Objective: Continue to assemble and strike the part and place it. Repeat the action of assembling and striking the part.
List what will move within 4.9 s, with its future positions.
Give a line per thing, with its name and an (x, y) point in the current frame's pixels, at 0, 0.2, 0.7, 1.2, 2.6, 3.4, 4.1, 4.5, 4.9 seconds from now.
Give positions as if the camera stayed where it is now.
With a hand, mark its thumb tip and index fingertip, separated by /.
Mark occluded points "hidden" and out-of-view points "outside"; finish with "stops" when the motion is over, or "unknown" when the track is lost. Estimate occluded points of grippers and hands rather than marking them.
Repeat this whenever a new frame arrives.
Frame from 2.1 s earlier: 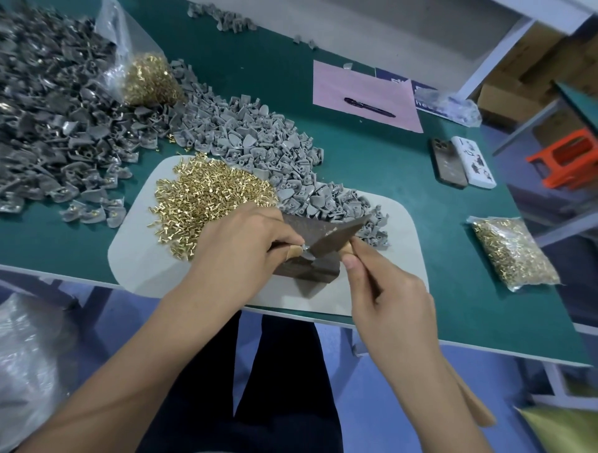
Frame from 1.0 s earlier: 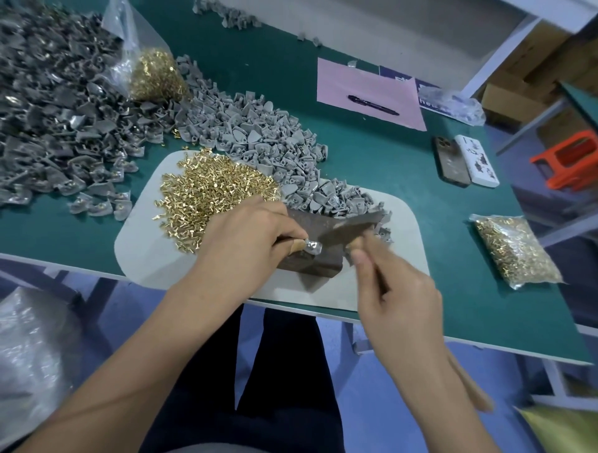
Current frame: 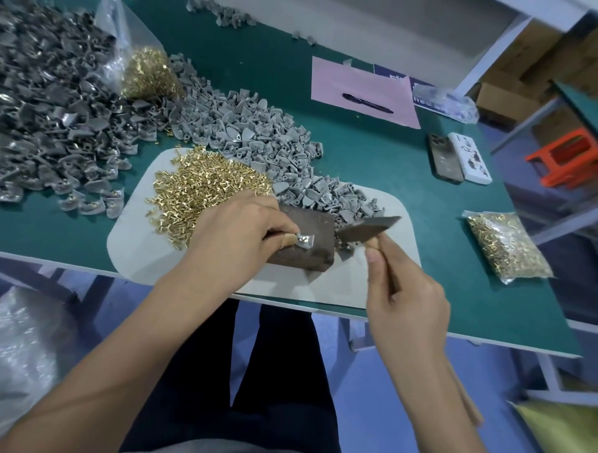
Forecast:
hammer with wooden handle: (368, 230) (406, 263) (377, 258) stops
small gray plastic part: (305, 241) (305, 241) (281, 241) (154, 241) hidden hidden hidden hidden hidden
small gray plastic part: hidden hidden hidden hidden hidden hidden (296, 166) (283, 226) (280, 228)
left hand: (301, 238)/(301, 229) (299, 236)/(299, 230) (266, 244)/(269, 239) (145, 245)/(151, 236) (98, 168)/(90, 159) (281, 180)/(281, 175) (292, 158)/(303, 150) (276, 218)/(291, 214) (271, 231)/(278, 223)
right hand: (377, 252)/(373, 234) (414, 293)/(415, 263) (348, 270)/(346, 253) (169, 242)/(161, 235) (140, 189)/(146, 193) (340, 192)/(340, 177) (344, 208)/(350, 198) (325, 230)/(325, 222) (290, 227)/(288, 223)

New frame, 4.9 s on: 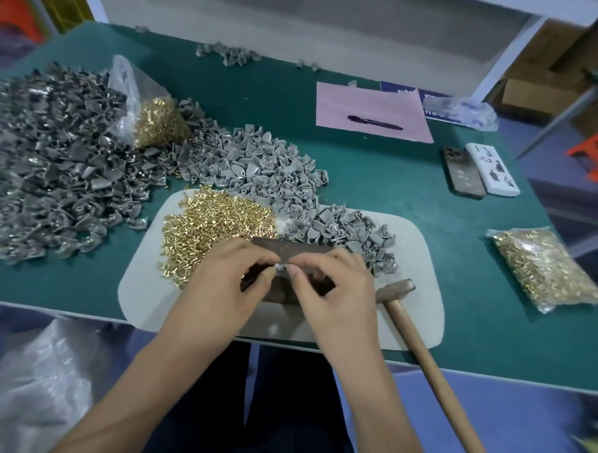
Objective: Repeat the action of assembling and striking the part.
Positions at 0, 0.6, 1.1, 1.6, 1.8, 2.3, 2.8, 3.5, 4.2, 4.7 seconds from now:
hammer with wooden handle: (391, 293) (391, 293) (391, 293) (391, 293) (391, 293) (388, 294) (389, 251) (344, 239) (391, 267) (374, 280)
small gray plastic part: (281, 269) (272, 275) (269, 272) (266, 267) (268, 268) (290, 265) (290, 267) (287, 268) (297, 268) (284, 264)
left hand: (272, 272)/(280, 263) (274, 273)/(278, 265) (271, 276)/(275, 264) (272, 271)/(275, 264) (273, 272)/(275, 265) (285, 273)/(285, 269) (288, 270)/(289, 265) (289, 273)/(289, 269) (292, 271)/(292, 271) (284, 276)/(286, 273)
right hand: (290, 268)/(288, 264) (283, 268)/(278, 273) (286, 257)/(288, 270) (280, 264)/(288, 280) (283, 267)/(277, 272) (385, 288)/(402, 270) (394, 268)/(379, 277) (339, 253)/(336, 258) (397, 293)/(397, 266) (388, 305)/(380, 287)

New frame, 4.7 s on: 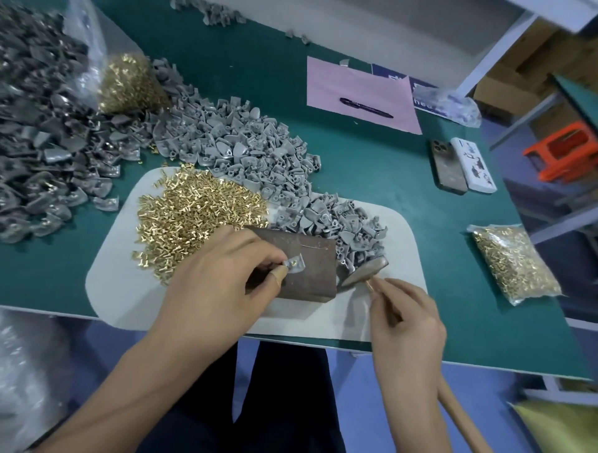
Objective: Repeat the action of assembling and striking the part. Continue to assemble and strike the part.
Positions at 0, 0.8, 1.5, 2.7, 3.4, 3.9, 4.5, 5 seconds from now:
small gray plastic part: (294, 264) (96, 241) hidden (69, 233) stops
left hand: (282, 271)/(284, 268) (88, 256)/(85, 248) (112, 255)/(109, 246) (293, 270)/(291, 276) (370, 263)/(381, 236) (381, 261)/(402, 228) (383, 247)/(384, 233) (381, 243)/(385, 222)
right hand: (380, 299)/(374, 281) (99, 238)/(93, 234) (154, 245)/(153, 229) (364, 255)/(363, 261) (398, 284)/(394, 292) (400, 280)/(397, 290) (398, 278)/(394, 284) (385, 268)/(382, 275)

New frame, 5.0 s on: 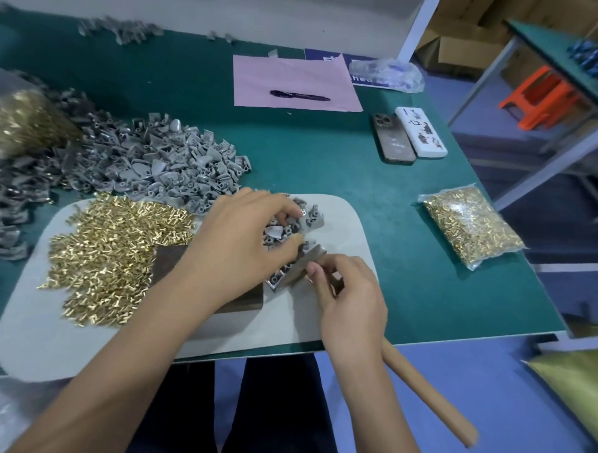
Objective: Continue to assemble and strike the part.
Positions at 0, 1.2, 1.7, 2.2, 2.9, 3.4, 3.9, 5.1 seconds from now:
hammer with wooden handle: (301, 267) (301, 267) (301, 267) (301, 267) (301, 268) (335, 227) (260, 229) (265, 234)
small gray plastic part: (301, 225) (218, 272) (215, 275) (217, 275) (218, 277) stops
left hand: (299, 236)/(302, 213) (204, 276)/(206, 269) (200, 274)/(206, 269) (199, 276)/(205, 268) (205, 279)/(206, 275) (204, 280)/(208, 274) (208, 283)/(209, 270) (208, 280)/(210, 268)
right hand: (316, 261)/(316, 268) (216, 268)/(217, 268) (213, 268)/(214, 273) (213, 270)/(220, 272) (299, 260)/(298, 261) (339, 270)/(325, 279) (256, 267)/(256, 245) (257, 275)/(253, 249)

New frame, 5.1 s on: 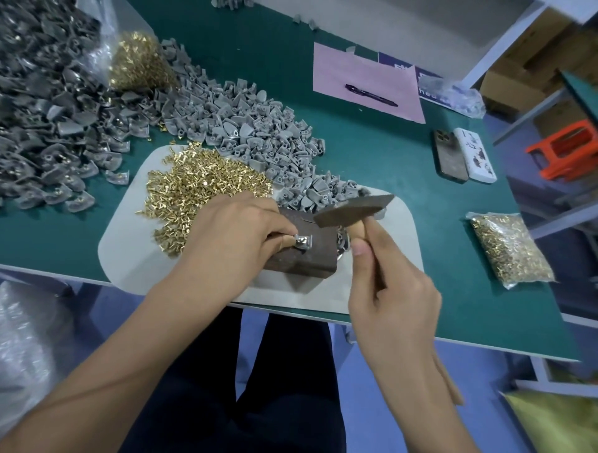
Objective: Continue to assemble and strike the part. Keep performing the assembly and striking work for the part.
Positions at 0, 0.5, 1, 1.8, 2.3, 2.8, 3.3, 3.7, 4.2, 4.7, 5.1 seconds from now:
hammer with wooden handle: (352, 212) (351, 221) (379, 256) (384, 253) stops
small gray plastic part: (304, 242) (303, 242) (306, 242) (87, 198) (100, 207) stops
left hand: (298, 240)/(298, 230) (298, 241)/(298, 233) (291, 242)/(295, 236) (74, 207)/(71, 206) (107, 224)/(103, 220) (139, 247)/(145, 237) (199, 237)/(200, 209) (294, 245)/(294, 234) (370, 225)/(371, 209) (360, 223)/(352, 215) (353, 227)/(352, 215)
right hand: (360, 243)/(354, 221) (366, 248)/(363, 223) (373, 268)/(379, 254) (184, 217)/(179, 210) (166, 231)/(167, 224) (189, 213)/(184, 198) (207, 218)/(199, 195) (297, 239)/(289, 247) (398, 260)/(392, 271) (400, 266)/(390, 271) (387, 266)/(385, 276)

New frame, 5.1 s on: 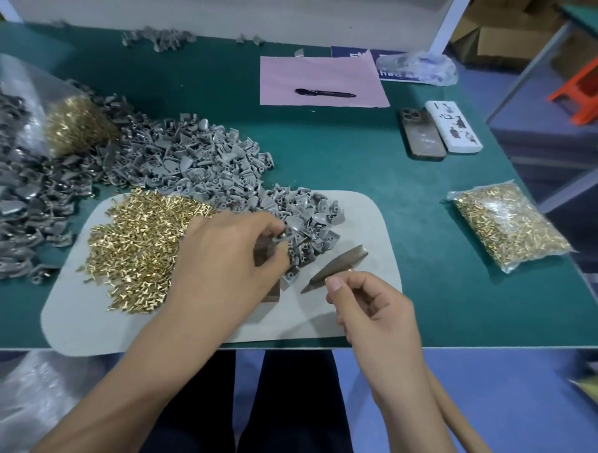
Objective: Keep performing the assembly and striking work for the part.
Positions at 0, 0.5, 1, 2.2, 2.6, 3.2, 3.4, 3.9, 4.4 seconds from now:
hammer with wooden handle: (337, 268) (337, 268) (337, 268) (337, 268) (337, 268) (337, 268) (337, 268) (347, 263) (269, 248)
small gray plastic part: (282, 235) (230, 264) (231, 270) (231, 269) (230, 271) (230, 271) (231, 270) (240, 272) (241, 272)
left hand: (284, 245)/(283, 231) (219, 265)/(232, 234) (229, 278)/(235, 267) (226, 272)/(229, 267) (223, 273)/(229, 267) (225, 273)/(228, 269) (227, 271)/(230, 265) (231, 271)/(234, 269) (234, 272)/(234, 269)
right hand: (331, 280)/(327, 293) (279, 285)/(274, 294) (235, 271)/(237, 270) (234, 267)/(236, 267) (233, 269)/(236, 273) (240, 265)/(239, 276) (238, 266)/(232, 272) (352, 292)/(361, 280) (274, 266)/(274, 265)

